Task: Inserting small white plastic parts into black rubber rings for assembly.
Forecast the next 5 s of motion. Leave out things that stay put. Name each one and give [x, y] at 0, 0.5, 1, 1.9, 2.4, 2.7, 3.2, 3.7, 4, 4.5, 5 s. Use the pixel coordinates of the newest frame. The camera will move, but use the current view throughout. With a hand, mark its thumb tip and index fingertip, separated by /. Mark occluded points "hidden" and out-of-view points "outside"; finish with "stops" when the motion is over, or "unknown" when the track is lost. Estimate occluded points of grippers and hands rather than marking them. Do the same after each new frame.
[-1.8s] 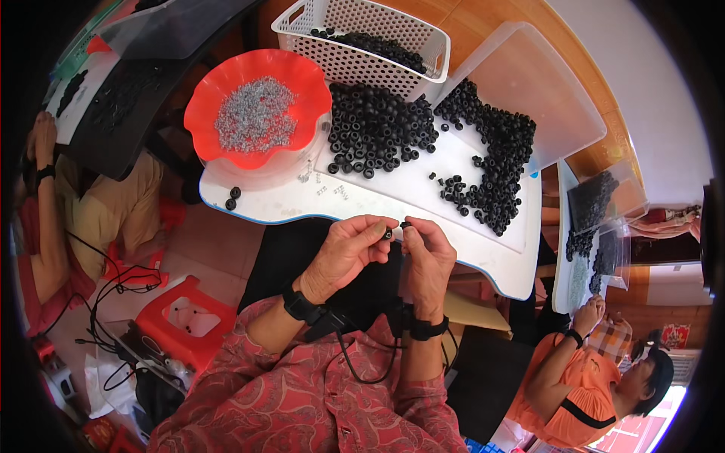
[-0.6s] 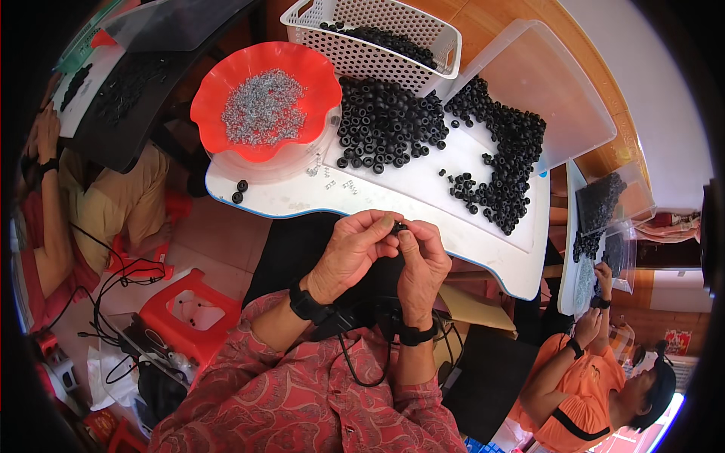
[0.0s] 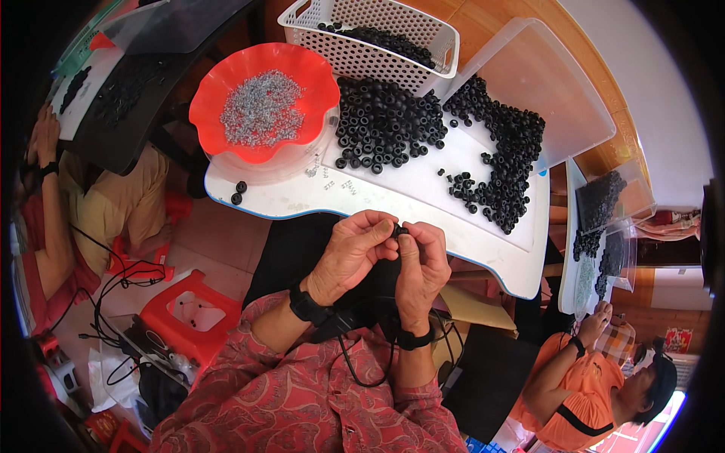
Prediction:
black ring: [397, 231] [394, 232] [395, 235] [392, 239] [390, 242] [385, 237] [379, 237] [377, 236] stops
left hand: [384, 221]/[393, 220] [381, 223]/[389, 225] [385, 228]/[389, 226] [389, 239]/[391, 228] [384, 238]/[392, 233] [377, 228]/[393, 227] [373, 231]/[388, 229] [366, 225]/[382, 225] [360, 217]/[377, 209] [362, 222]/[370, 222] [362, 218]/[371, 223]
right hand: [404, 237]/[408, 229] [404, 237]/[407, 230] [404, 241]/[409, 233] [393, 250]/[395, 242] [401, 246]/[414, 227] [374, 238]/[392, 214] [349, 237]/[366, 219] [347, 232]/[368, 220] [366, 244]/[387, 212] [377, 239]/[384, 220] [375, 242]/[383, 228]

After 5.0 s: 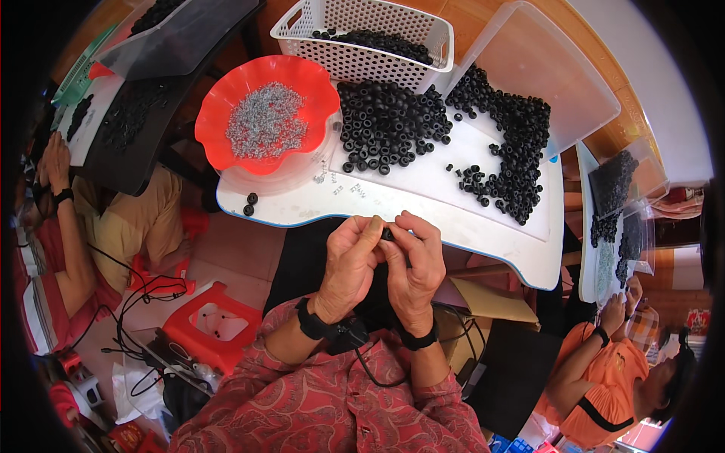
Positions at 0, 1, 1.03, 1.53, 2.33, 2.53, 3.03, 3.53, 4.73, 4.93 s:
black ring: [385, 233] [384, 234] [385, 233] [387, 236] [400, 112] [403, 82] hidden hidden hidden hidden
left hand: [372, 220]/[382, 224] [372, 222]/[396, 219] [374, 223]/[397, 220] [378, 231]/[393, 226] [376, 162]/[394, 172] [397, 60]/[411, 81] [368, 84]/[376, 95] [428, 184]/[425, 181] [427, 202]/[427, 189] [417, 211]/[421, 194]
right hand: [387, 243]/[393, 228] [387, 242]/[406, 218] [384, 240]/[403, 217] [363, 231]/[378, 219] [395, 241]/[421, 217] [391, 246]/[410, 226] [398, 239]/[407, 226] [437, 221]/[442, 213] [453, 217]/[457, 213] [452, 214]/[454, 210]

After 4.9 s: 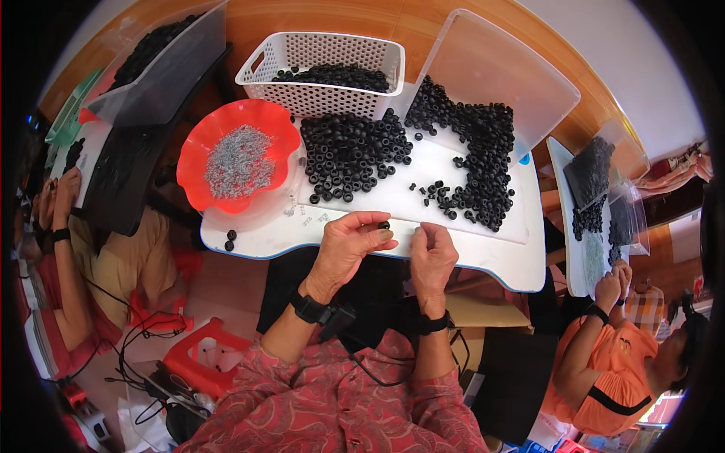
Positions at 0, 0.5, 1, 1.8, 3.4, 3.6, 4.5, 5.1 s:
black ring: [384, 225] [373, 237] [367, 241] [325, 243] [339, 249] [342, 249] [343, 253] [348, 257]
left hand: [383, 232]/[387, 216] [365, 238]/[374, 225] [357, 242]/[368, 228] [316, 247]/[322, 232] [326, 246]/[340, 237] [331, 249]/[344, 238] [330, 249]/[347, 241] [334, 252]/[351, 244]
right hand: [422, 231]/[425, 227] [423, 195]/[421, 182] [415, 195]/[418, 191] [338, 226]/[341, 221] [351, 249]/[353, 248] [348, 249]/[353, 248] [358, 255]/[354, 238] [361, 252]/[362, 242]

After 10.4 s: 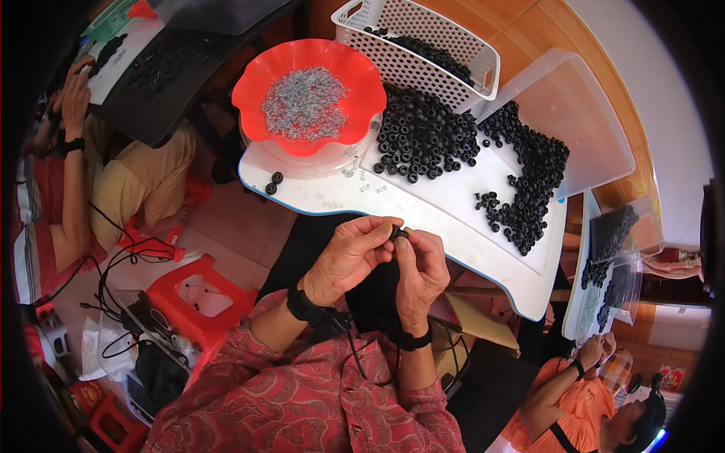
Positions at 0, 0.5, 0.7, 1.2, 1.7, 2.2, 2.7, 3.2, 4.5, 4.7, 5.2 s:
black ring: [394, 232] [394, 232] [392, 233] [395, 237] [388, 238] [386, 241] [384, 248] [384, 246] hidden hidden [386, 244]
left hand: [383, 225]/[398, 222] [381, 224]/[397, 220] [380, 225]/[397, 222] [383, 230]/[399, 227] [381, 234]/[391, 227] [379, 236]/[387, 233] [378, 241]/[386, 238] [377, 240]/[385, 237] [384, 251]/[387, 241] [381, 251]/[386, 242] [375, 236]/[394, 236]
right hand: [401, 241]/[406, 235] [399, 240]/[406, 234] [398, 242]/[406, 235] [398, 247]/[407, 242] [394, 251]/[400, 246] [390, 252]/[396, 245] [390, 257]/[397, 250] [386, 256]/[393, 249] [384, 261]/[388, 252] [383, 260]/[388, 252] [377, 252]/[399, 226]

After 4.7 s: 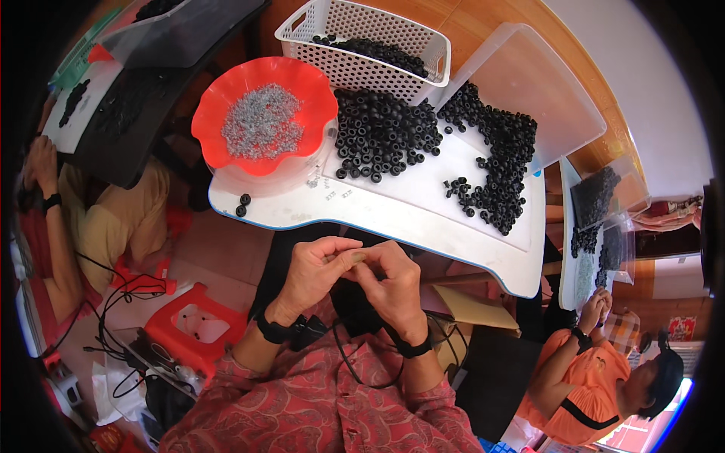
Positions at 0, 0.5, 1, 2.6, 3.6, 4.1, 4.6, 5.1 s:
black ring: hidden [358, 247] [363, 251] [371, 239] hidden hidden hidden hidden
left hand: [356, 254]/[360, 245] [345, 241]/[366, 238] [351, 248]/[370, 240] [379, 252]/[383, 226] [378, 90]/[376, 92] [372, 181]/[369, 173] [435, 184]/[435, 181] [445, 182]/[451, 177]
right hand: [360, 262]/[363, 254] [350, 256]/[369, 227] [330, 257]/[347, 226] [383, 236]/[369, 228] [408, 215]/[410, 214] [408, 215]/[410, 213] [427, 224]/[428, 218] [428, 224]/[431, 220]

